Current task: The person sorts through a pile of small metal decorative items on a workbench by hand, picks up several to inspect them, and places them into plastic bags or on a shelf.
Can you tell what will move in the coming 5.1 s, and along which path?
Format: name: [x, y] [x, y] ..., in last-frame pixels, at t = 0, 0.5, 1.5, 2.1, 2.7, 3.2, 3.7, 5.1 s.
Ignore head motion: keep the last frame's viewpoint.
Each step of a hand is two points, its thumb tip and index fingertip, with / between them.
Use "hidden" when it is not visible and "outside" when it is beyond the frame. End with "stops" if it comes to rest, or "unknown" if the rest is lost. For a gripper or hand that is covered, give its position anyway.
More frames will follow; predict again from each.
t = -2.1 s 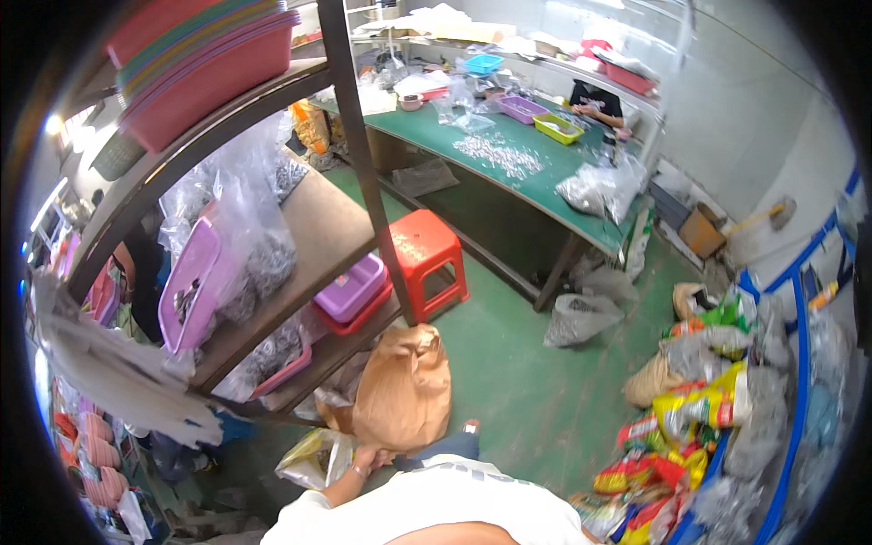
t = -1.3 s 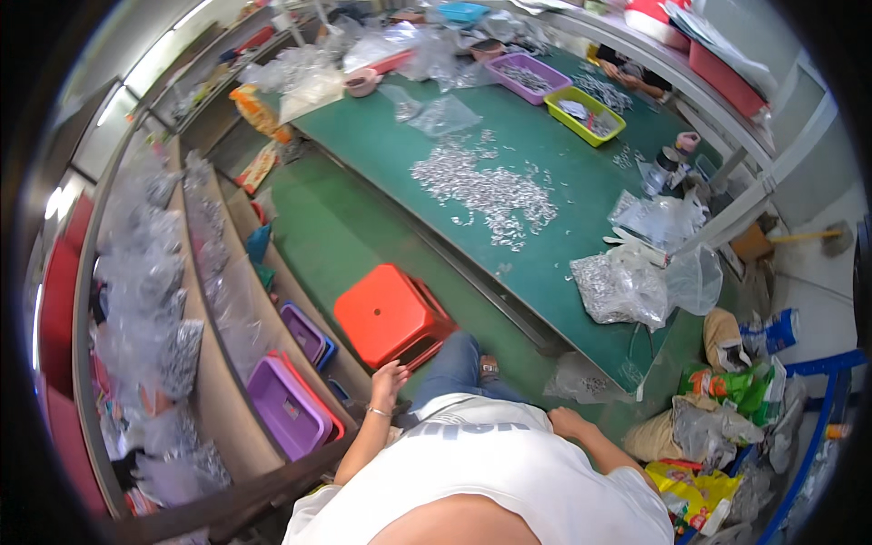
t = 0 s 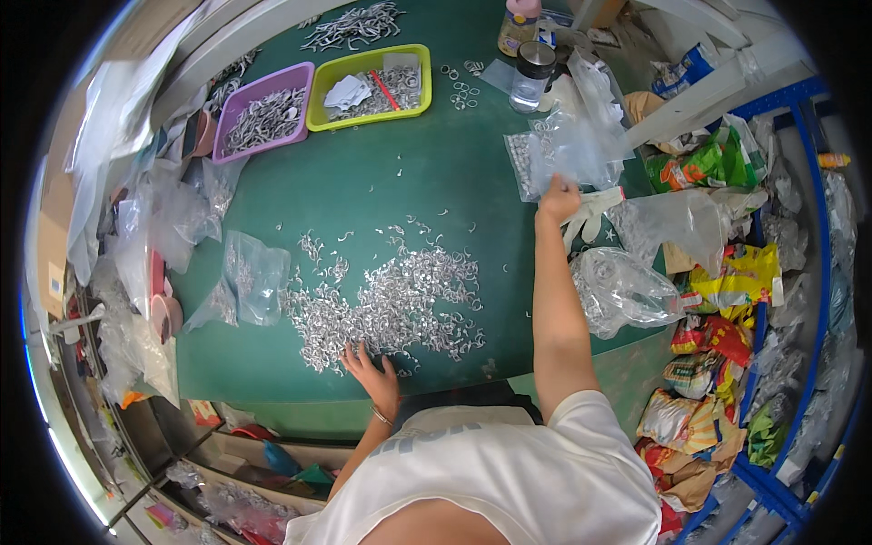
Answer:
clear plastic zip bag: [561, 158] [522, 143] [584, 221] [488, 299] [428, 286] [401, 303] [380, 304] [395, 297]
handful of round silver charms: [519, 166] [490, 169] [536, 234] [505, 324] [476, 322] [476, 274] [438, 267] [427, 316]
left hand: [383, 359]/[362, 342] [487, 220]/[466, 179] [538, 230]/[552, 216] [414, 246]/[486, 242] [402, 263]/[429, 231] [372, 244]/[404, 219] [372, 240]/[402, 213] [422, 266]/[459, 260]
right hand: [551, 177]/[557, 179] [502, 162]/[503, 158] [632, 220]/[607, 221] [555, 270]/[539, 274] [503, 279]/[490, 272] [492, 260]/[483, 259] [468, 243]/[467, 238] [473, 193]/[464, 197]

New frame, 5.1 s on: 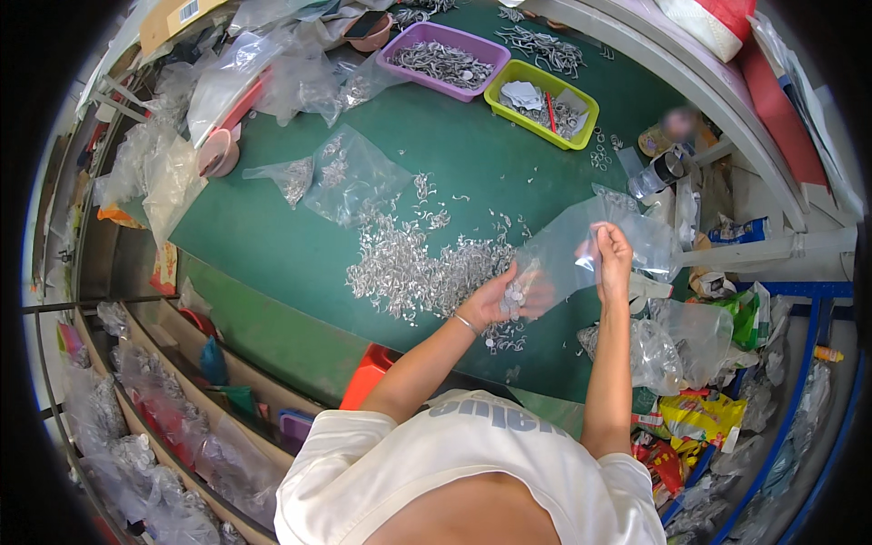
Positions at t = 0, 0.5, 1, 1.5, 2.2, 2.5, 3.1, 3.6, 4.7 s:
handful of round silver charms: [515, 296] [479, 296] [461, 378] [476, 359] [503, 339] [499, 344] [497, 343] [499, 331] [491, 333]
left hand: [514, 259]/[543, 272] [473, 277]/[487, 271] [471, 357]/[472, 371] [485, 342]/[486, 365] [516, 311]/[540, 330] [509, 300]/[537, 344] [498, 282]/[534, 331] [500, 288]/[538, 313] [481, 303]/[529, 285]
right hand: [602, 227]/[592, 227] [601, 267]/[604, 262] [483, 347]/[491, 341] [521, 318]/[515, 312] [545, 323]/[544, 307] [531, 331]/[524, 312] [516, 330]/[521, 322] [549, 309]/[548, 300] [565, 294]/[556, 306]

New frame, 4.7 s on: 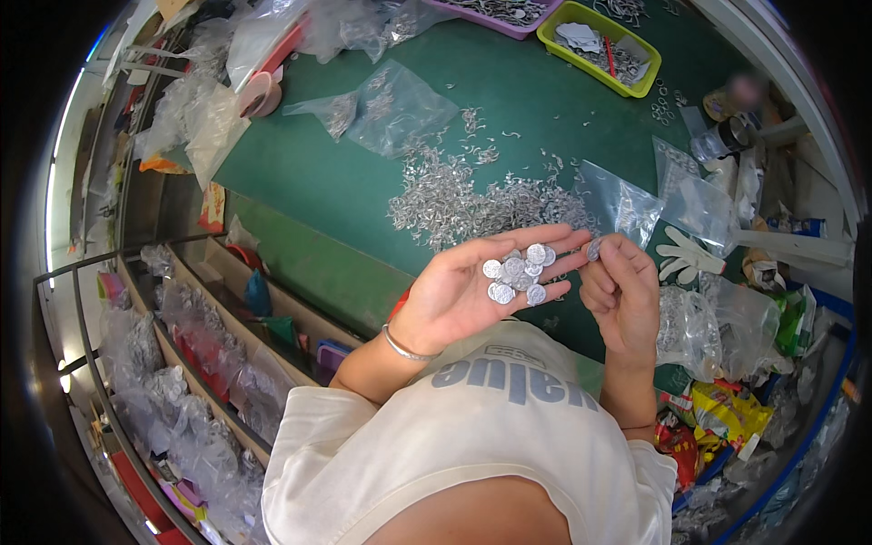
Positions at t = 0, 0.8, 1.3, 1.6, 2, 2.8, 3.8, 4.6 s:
clear plastic zip bag: [621, 204] [621, 204] [621, 204] [621, 204] [621, 204] [621, 204] [701, 200] hidden
handful of round silver charms: [518, 274] [516, 278] [514, 281] [509, 277] [513, 271] [534, 290] [522, 329] outside
left hand: [509, 238]/[566, 226] [505, 239]/[562, 232] [508, 243]/[561, 233] [498, 236]/[558, 223] [501, 225]/[555, 215] [547, 265]/[560, 272] [543, 311]/[550, 313] outside
right hand: [607, 242]/[594, 254] [569, 273]/[566, 250] [567, 258]/[566, 245] [602, 239]/[595, 242] [582, 255]/[579, 242] [623, 255]/[649, 256] [704, 219]/[707, 224] outside

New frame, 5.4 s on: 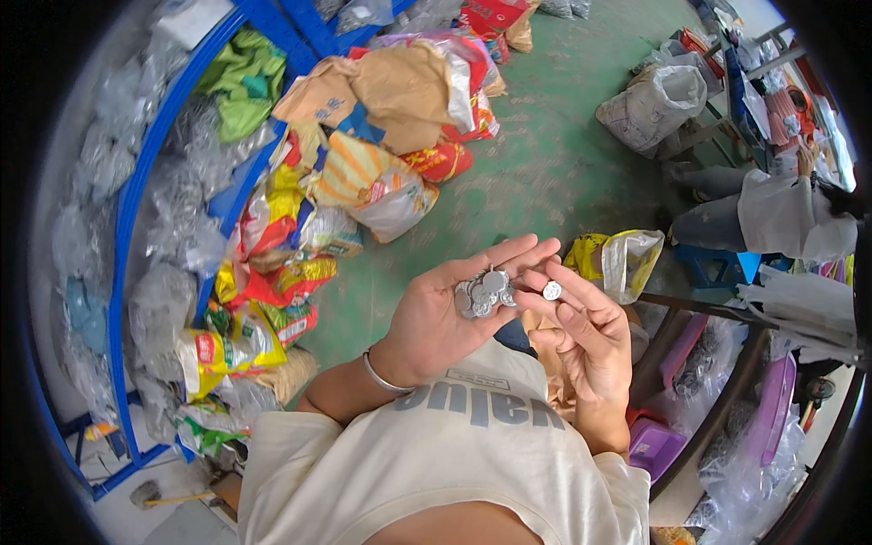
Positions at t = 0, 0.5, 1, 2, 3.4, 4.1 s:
handful of round silver charms: [484, 293] [623, 81] [615, 1] outside outside outside
left hand: [482, 255]/[537, 235] [615, 59]/[639, 61] outside outside outside outside
right hand: [566, 305]/[551, 261] [684, 92]/[671, 81] [663, 15]/[644, 12] outside outside outside

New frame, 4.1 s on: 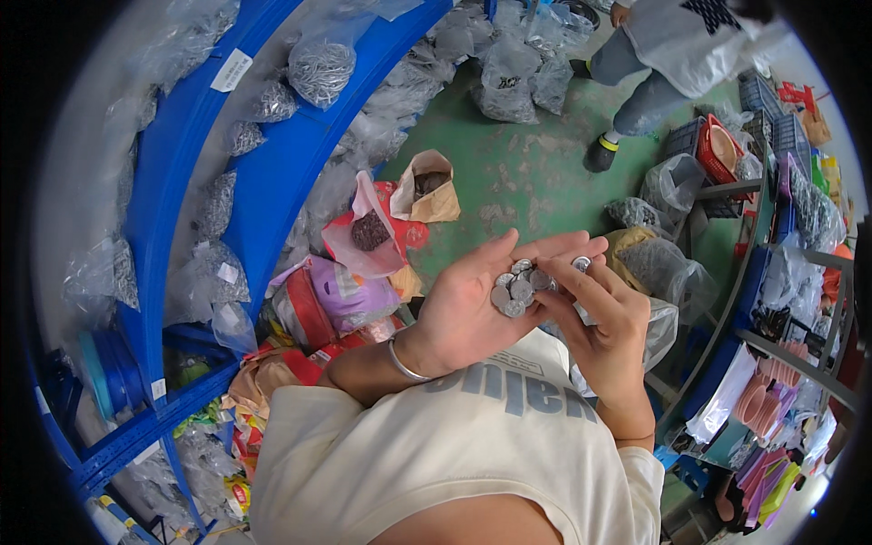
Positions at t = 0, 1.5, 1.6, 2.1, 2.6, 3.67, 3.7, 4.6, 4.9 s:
handful of round silver charms: [519, 289] [429, 187] [430, 174] [479, 93] [551, 12] outside outside outside outside
left hand: [510, 225]/[588, 237] [407, 130]/[488, 138] [410, 114]/[493, 124] [471, 54]/[530, 58] outside outside outside outside outside
right hand: [545, 299]/[550, 266] [549, 201]/[523, 168] [503, 198]/[512, 166] [509, 110]/[516, 95] outside outside outside outside outside

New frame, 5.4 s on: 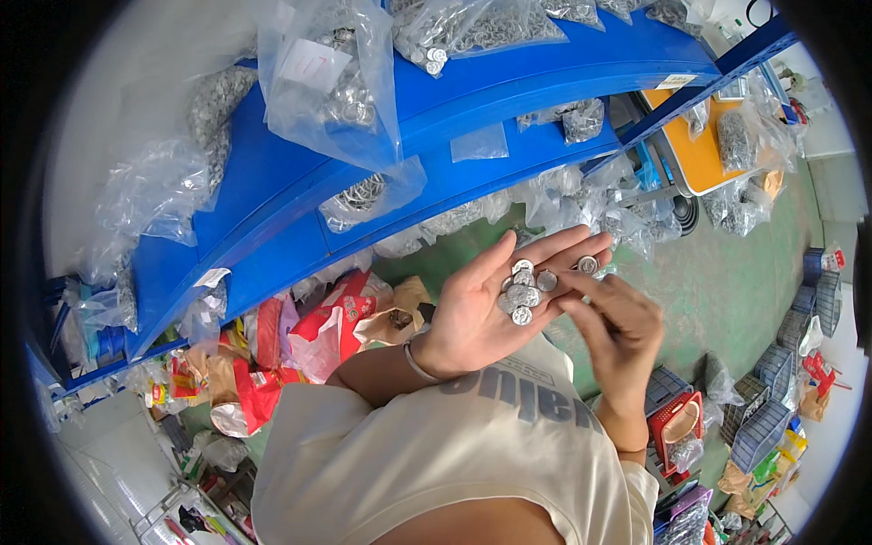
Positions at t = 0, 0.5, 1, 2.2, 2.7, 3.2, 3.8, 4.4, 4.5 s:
handful of round silver charms: [522, 292] [521, 299] [521, 302] [512, 311] [512, 312] [510, 312] [514, 306] stops
left hand: [509, 225]/[587, 224] [513, 229]/[594, 231] [509, 231]/[593, 240] [505, 225]/[592, 241] [504, 228]/[586, 244] [496, 225]/[585, 243] [502, 224]/[589, 237] [495, 219]/[584, 231] [496, 219]/[584, 231]
right hand: [564, 308]/[571, 267] [622, 292]/[597, 274] [552, 309]/[556, 279] [607, 294]/[568, 305] [622, 284]/[588, 290] [622, 290]/[570, 282] [563, 324]/[562, 311] [616, 303]/[595, 296] [598, 308]/[584, 295]

